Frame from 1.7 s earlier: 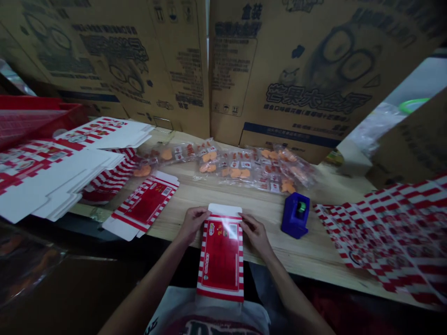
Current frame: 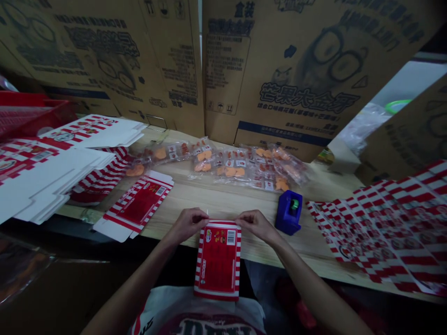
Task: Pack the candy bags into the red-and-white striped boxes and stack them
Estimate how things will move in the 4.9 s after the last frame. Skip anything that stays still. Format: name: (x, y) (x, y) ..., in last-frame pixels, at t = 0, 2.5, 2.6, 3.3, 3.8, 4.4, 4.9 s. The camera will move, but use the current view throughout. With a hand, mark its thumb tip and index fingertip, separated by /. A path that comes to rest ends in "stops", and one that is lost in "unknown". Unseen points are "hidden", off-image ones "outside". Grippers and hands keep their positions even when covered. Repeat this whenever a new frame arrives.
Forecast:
red-and-white striped box: (219, 259) (191, 261) (191, 263) (192, 266) (198, 221) (196, 221) (189, 218)
clear candy bag: (235, 173) (235, 173) (235, 173) (235, 173) (231, 168) (235, 171) (242, 198)
left hand: (208, 220)/(210, 219) (216, 213)/(213, 217) (217, 215)/(214, 218) (215, 227)/(215, 229) (177, 229)/(172, 212) (202, 241)/(207, 208) (201, 233)/(194, 202)
right hand: (234, 222)/(234, 224) (272, 229)/(266, 233) (264, 230)/(261, 234) (222, 235)/(215, 238) (226, 169)/(221, 170) (234, 159)/(226, 157) (248, 176)/(236, 167)

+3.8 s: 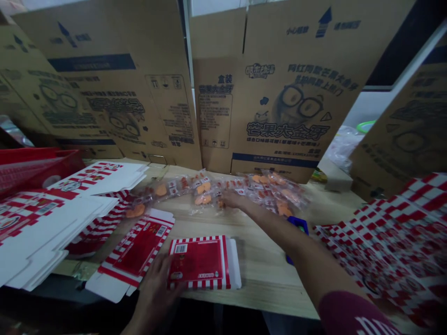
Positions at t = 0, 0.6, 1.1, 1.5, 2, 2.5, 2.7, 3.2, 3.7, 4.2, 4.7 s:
red-and-white striped box: (203, 263) (200, 263) (192, 261) (193, 264) (195, 266) (197, 263) (204, 268) (227, 303) (228, 329) stops
clear candy bag: (230, 200) (234, 204) (245, 232) (245, 256) (240, 251) hidden hidden hidden hidden hidden hidden
left hand: (179, 277)/(174, 256) (209, 291)/(211, 246) (206, 279)/(197, 241) (210, 284)/(203, 243) (212, 295)/(205, 244) (217, 276)/(201, 239) (221, 274)/(202, 241) (210, 274)/(203, 249) (217, 283)/(216, 284) (219, 285)/(219, 275) (216, 273)/(215, 283)
right hand: (226, 201)/(221, 201) (233, 190)/(224, 189) (248, 207)/(235, 199) (229, 242)/(220, 240) (262, 233)/(262, 227) (235, 264)/(243, 259) (233, 265)/(246, 266) (241, 264)/(241, 249) (244, 278)/(246, 278) (245, 278)/(242, 275) (245, 273)/(243, 280)

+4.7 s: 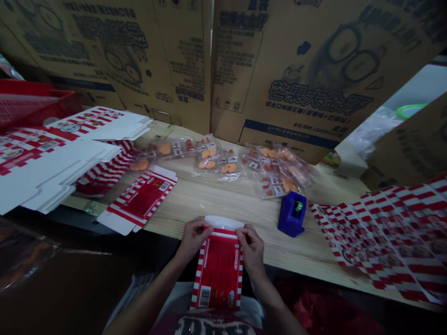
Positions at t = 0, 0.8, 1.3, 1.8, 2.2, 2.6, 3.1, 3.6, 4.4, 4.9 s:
red-and-white striped box: (219, 267) (219, 271) (223, 273) (224, 272) (225, 274) (224, 275) (222, 274) (220, 274) (222, 268) (222, 269)
left hand: (213, 226)/(211, 233) (215, 228)/(213, 235) (216, 229)/(217, 232) (219, 232)/(221, 236) (220, 231)/(219, 238) (219, 232)/(217, 238) (217, 231)/(215, 240) (216, 235)/(218, 239) (218, 230)/(215, 229) (221, 231)/(219, 229)
right hand: (239, 230)/(237, 235) (237, 234)/(239, 236) (237, 238)/(239, 231) (243, 234)/(244, 238) (245, 236)/(245, 239) (244, 239)/(244, 238) (243, 243)/(241, 237) (239, 243)/(239, 239) (299, 219)/(296, 222) (294, 234)/(289, 235)

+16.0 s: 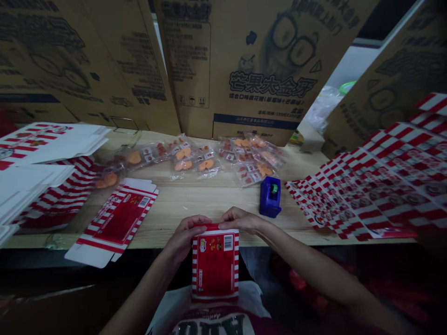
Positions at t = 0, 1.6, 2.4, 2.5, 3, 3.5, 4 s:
red-and-white striped box: (216, 263) (209, 247) (191, 264) (193, 264) (187, 221) (191, 225) (175, 243)
clear candy bag: (254, 173) (254, 173) (254, 173) (254, 173) (255, 171) (237, 186) (242, 204)
left hand: (210, 229)/(211, 222) (201, 209)/(201, 205) (215, 228)/(217, 226) (215, 229)/(217, 227) (160, 217)/(153, 216) (195, 251)/(201, 210) (180, 265)/(183, 225)
right hand: (220, 228)/(222, 233) (269, 215)/(262, 220) (216, 236)/(217, 231) (218, 236)/(217, 233) (243, 185)/(238, 181) (237, 212)/(229, 209) (247, 195)/(251, 191)

